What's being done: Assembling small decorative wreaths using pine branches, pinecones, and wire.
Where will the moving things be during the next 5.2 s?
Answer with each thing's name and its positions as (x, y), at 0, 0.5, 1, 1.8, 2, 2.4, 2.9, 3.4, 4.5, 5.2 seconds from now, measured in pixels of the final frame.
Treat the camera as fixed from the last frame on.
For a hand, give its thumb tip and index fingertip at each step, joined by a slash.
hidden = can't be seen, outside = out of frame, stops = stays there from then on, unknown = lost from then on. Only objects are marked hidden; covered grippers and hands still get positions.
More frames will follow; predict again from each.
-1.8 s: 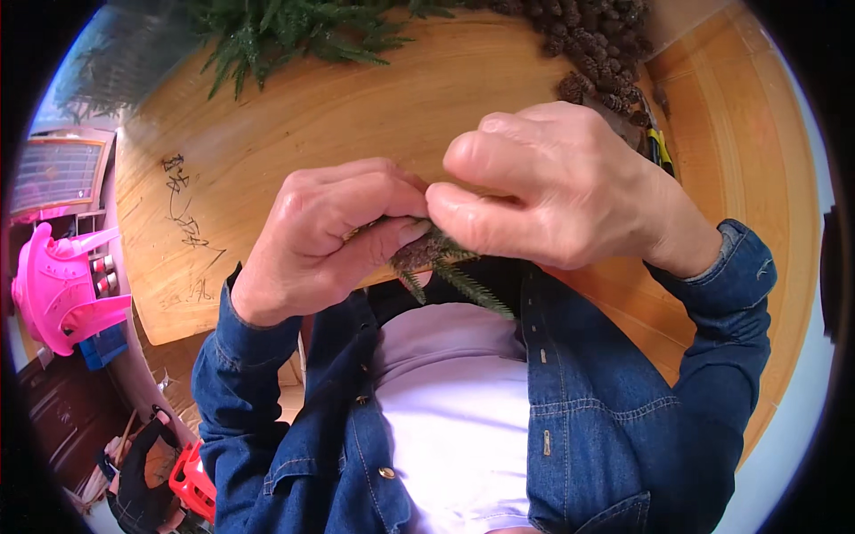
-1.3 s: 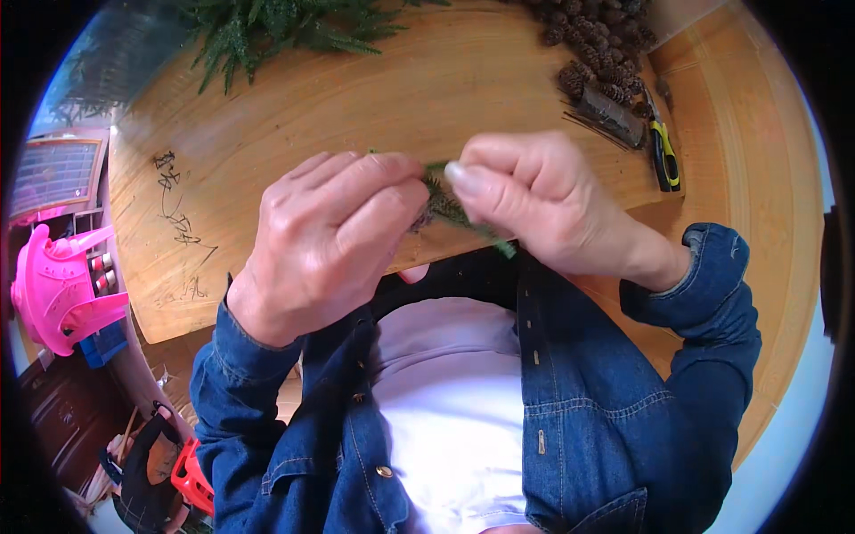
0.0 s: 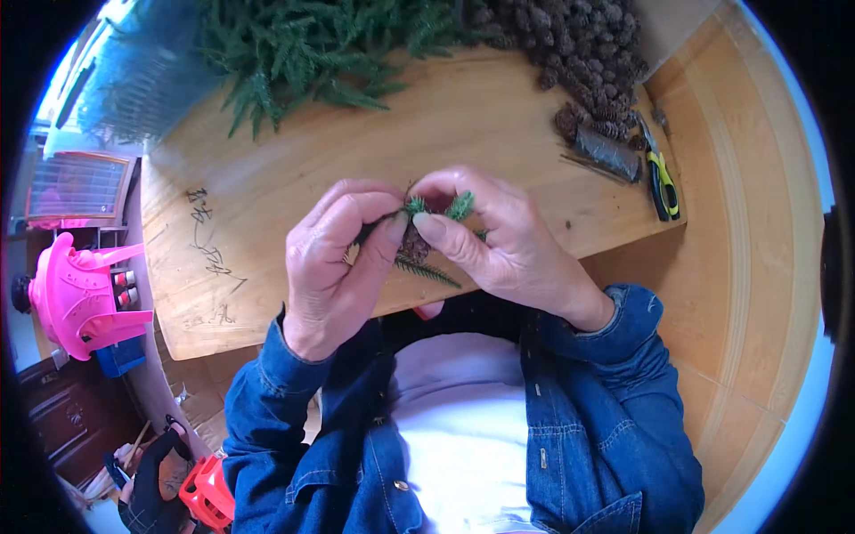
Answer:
green pine sprig ornament with pinecone: (417, 238) (420, 223) (430, 204) (441, 187) (439, 194) (460, 195) (518, 184) (519, 177) (538, 172) (424, 203)
left hand: (394, 221)/(396, 208) (392, 216)/(392, 197) (395, 218)/(389, 190) (409, 185)/(414, 161) (413, 183)/(416, 166) (433, 187)/(437, 172) (493, 166)/(505, 153) (495, 155)/(502, 141) (531, 143)/(521, 130) (398, 182)/(398, 161)
right hand: (423, 226)/(421, 189) (427, 213)/(405, 199) (449, 204)/(438, 184) (450, 188)/(456, 175) (445, 192)/(441, 175) (460, 202)/(450, 185) (515, 197)/(511, 176) (521, 186)/(520, 169) (557, 170)/(554, 155) (665, 175)/(677, 164)

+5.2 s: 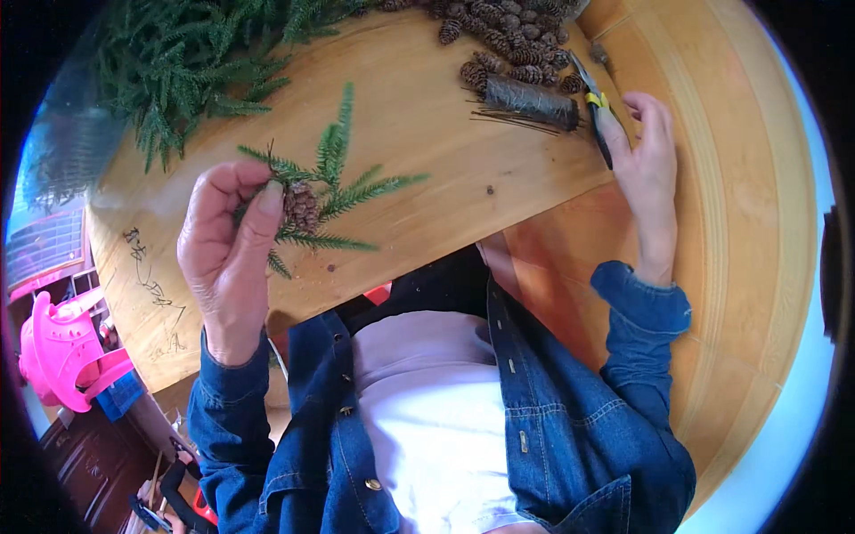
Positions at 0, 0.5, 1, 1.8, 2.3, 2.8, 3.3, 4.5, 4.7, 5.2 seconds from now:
green pine sprig ornament with pinecone: (302, 207) (289, 265) (281, 281) (272, 319) (312, 298) (270, 321) (287, 338) (300, 361) stops
yellow and black needle-nose pliers: (598, 107) (624, 114) (539, 241) (395, 260) (419, 239) (416, 258) (401, 252) (440, 284) stops
left hand: (269, 193)/(266, 170) (279, 216)/(280, 207) (275, 227)/(283, 217) (254, 265)/(266, 256) (291, 254)/(303, 248) (259, 266)/(269, 260) (271, 282)/(284, 280) (275, 334)/(289, 309) (273, 340)/(287, 313) (279, 326)/(283, 299)
right hand: (611, 118)/(626, 103) (624, 132)/(628, 131) (576, 331)/(535, 271) (448, 348)/(418, 289) (455, 296)/(427, 272) (461, 296)/(422, 281) (451, 295)/(413, 285) (510, 345)/(450, 314) (512, 347)/(449, 316) (496, 323)/(454, 312)

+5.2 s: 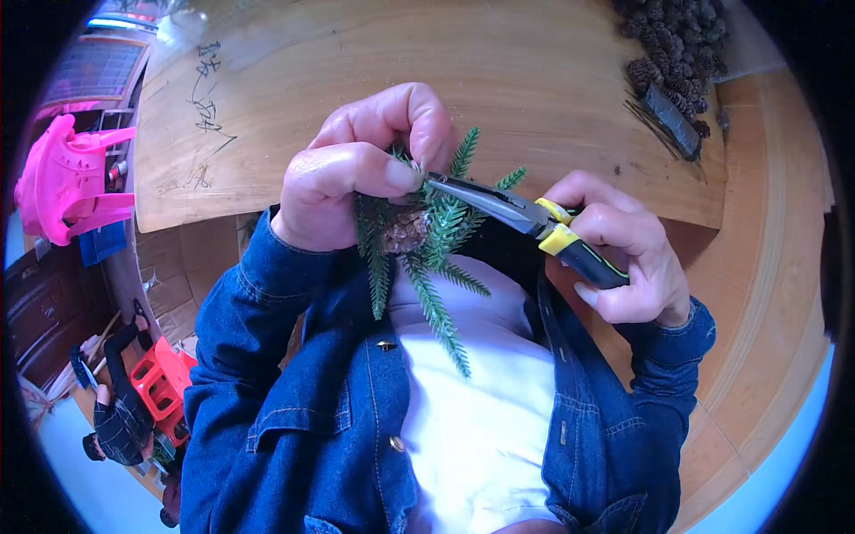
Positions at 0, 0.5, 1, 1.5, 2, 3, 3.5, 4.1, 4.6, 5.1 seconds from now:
green pine sprig ornament with pinecone: (410, 230) (409, 222) (398, 214) (301, 159) (181, 85) (196, 89) stops
yellow and black needle-nose pliers: (546, 226) (538, 227) (520, 212) (462, 147) (529, 143) (718, 172) stops
small brown pinecone: (723, 120) (723, 120) (723, 120) (723, 120) (723, 120) (723, 120) (700, 130) (634, 159) (536, 194) (545, 191)
left hand: (410, 167)/(414, 147) (379, 178)/(397, 153) (368, 174)/(378, 148) (259, 132)/(263, 114) (158, 79)/(168, 62) (222, 19)/(243, 2) (352, 59)/(369, 45) (551, 187)/(544, 184) (530, 186)/(530, 188) (545, 198)/(553, 191)
right hand: (590, 289)/(563, 257) (577, 294)/(551, 259) (560, 278)/(531, 248) (520, 258)/(487, 208) (555, 244)/(536, 200) (700, 190)/(712, 188) (715, 120)/(719, 115) (635, 179)/(645, 133) (653, 159)/(653, 145) (679, 141)/(676, 140)

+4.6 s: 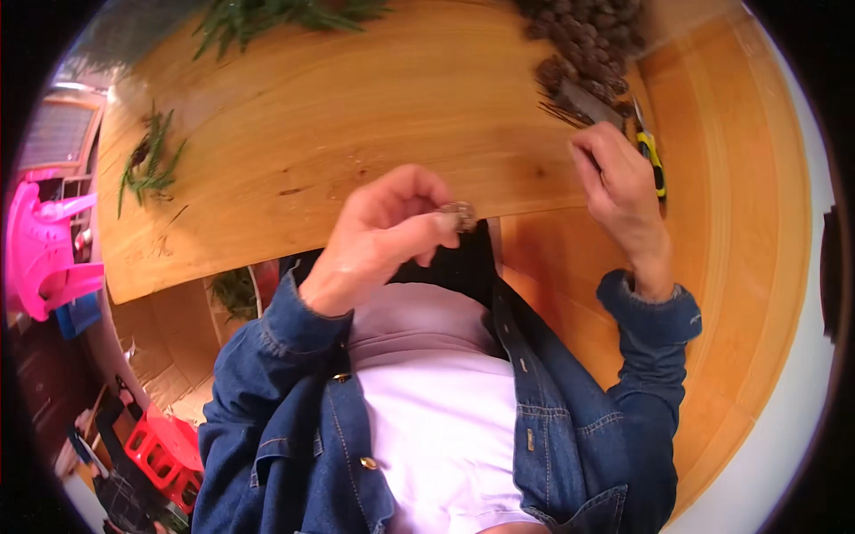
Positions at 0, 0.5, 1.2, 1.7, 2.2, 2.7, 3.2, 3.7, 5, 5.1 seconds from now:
small brown pinecone: (458, 216) (462, 214) (451, 195) (453, 193) (452, 191) (452, 192) (413, 182) (388, 181) (375, 189) (372, 189)
thin brown wire piece: hidden hidden hidden hidden hidden hidden (479, 129) (536, 87) (393, 204) (391, 204)
left hand: (453, 209)/(456, 211) (469, 218)/(479, 208) (454, 199)/(469, 190) (451, 198)/(465, 184) (447, 198)/(461, 180) (445, 197)/(460, 179) (401, 188)/(416, 166) (380, 194)/(381, 169) (383, 214)/(361, 179) (385, 214)/(362, 179)
right hand: (579, 155)/(574, 141) (607, 130)/(603, 129) (595, 128)/(600, 126) (591, 137)/(598, 136) (599, 135)/(601, 130) (595, 130)/(597, 128) (504, 166)/(508, 161) (554, 129)/(559, 129) (415, 224)/(422, 216) (412, 225)/(418, 217)

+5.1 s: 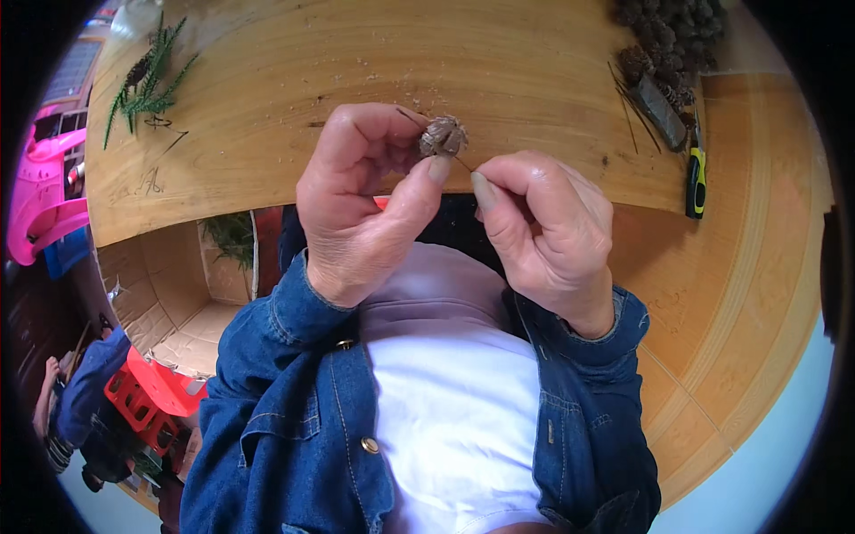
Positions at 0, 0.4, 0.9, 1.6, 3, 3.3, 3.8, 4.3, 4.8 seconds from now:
small brown pinecone: (442, 138) (488, 135) (442, 135) (449, 150) (400, 138) hidden hidden hidden (437, 141)
thin brown wire piece: (456, 159) (493, 135) (444, 135) (446, 128) (421, 150) (476, 175) (531, 151) (534, 168) (467, 147)
left hand: (444, 169)/(423, 122) (472, 154)/(465, 111) (442, 161)/(433, 117) (442, 173)/(436, 131) (377, 105)/(402, 102) (455, 150)/(459, 141) (515, 169)/(517, 159) (500, 134)/(509, 136) (428, 100)/(456, 115)
right hand: (476, 189)/(487, 181) (508, 171)/(514, 170) (470, 167)/(480, 161) (475, 173)/(480, 136) (460, 173)/(463, 163) (506, 183)/(504, 177) (544, 146)/(556, 160) (543, 116)/(550, 135) (519, 117)/(519, 122)

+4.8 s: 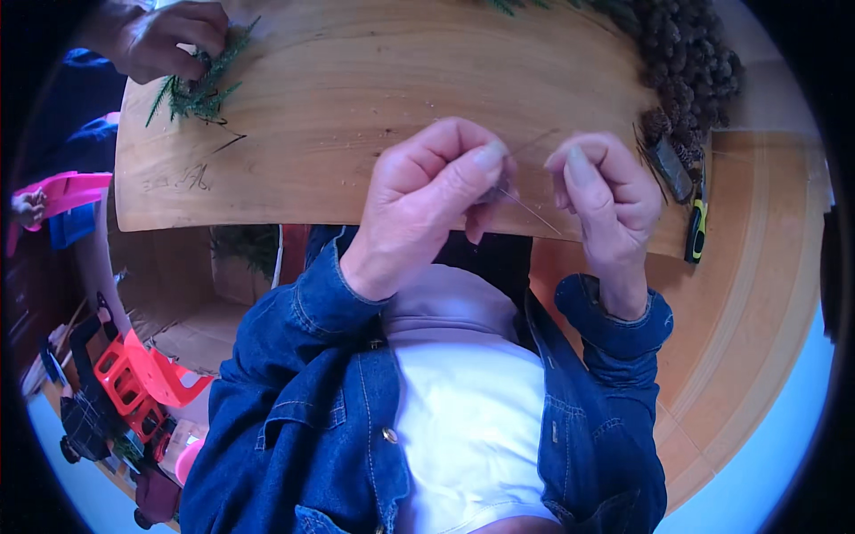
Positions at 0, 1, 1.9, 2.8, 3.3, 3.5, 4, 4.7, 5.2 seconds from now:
small brown pinecone: (492, 190) hidden (515, 198) (515, 225) (512, 241) (499, 233) (507, 233) (517, 188) (549, 186)
thin brown wire piece: (514, 198) (516, 199) (525, 203) (540, 218) (544, 215) (508, 227) (520, 207) (536, 180) (572, 172)
left hand: (491, 155)/(508, 168) (489, 210)/(506, 180) (505, 205)/(523, 178) (509, 227)/(516, 216) (509, 241)/(520, 227) (503, 248)/(510, 232) (504, 249)/(519, 228) (496, 204)/(522, 171) (520, 201)/(540, 170)
right hand: (558, 175)/(558, 180) (536, 187)/(545, 203) (539, 179)/(535, 196) (532, 214)/(542, 215) (521, 245)/(533, 226) (531, 250)/(536, 236) (535, 241)/(550, 242) (544, 178)/(567, 198) (565, 181)/(582, 200)

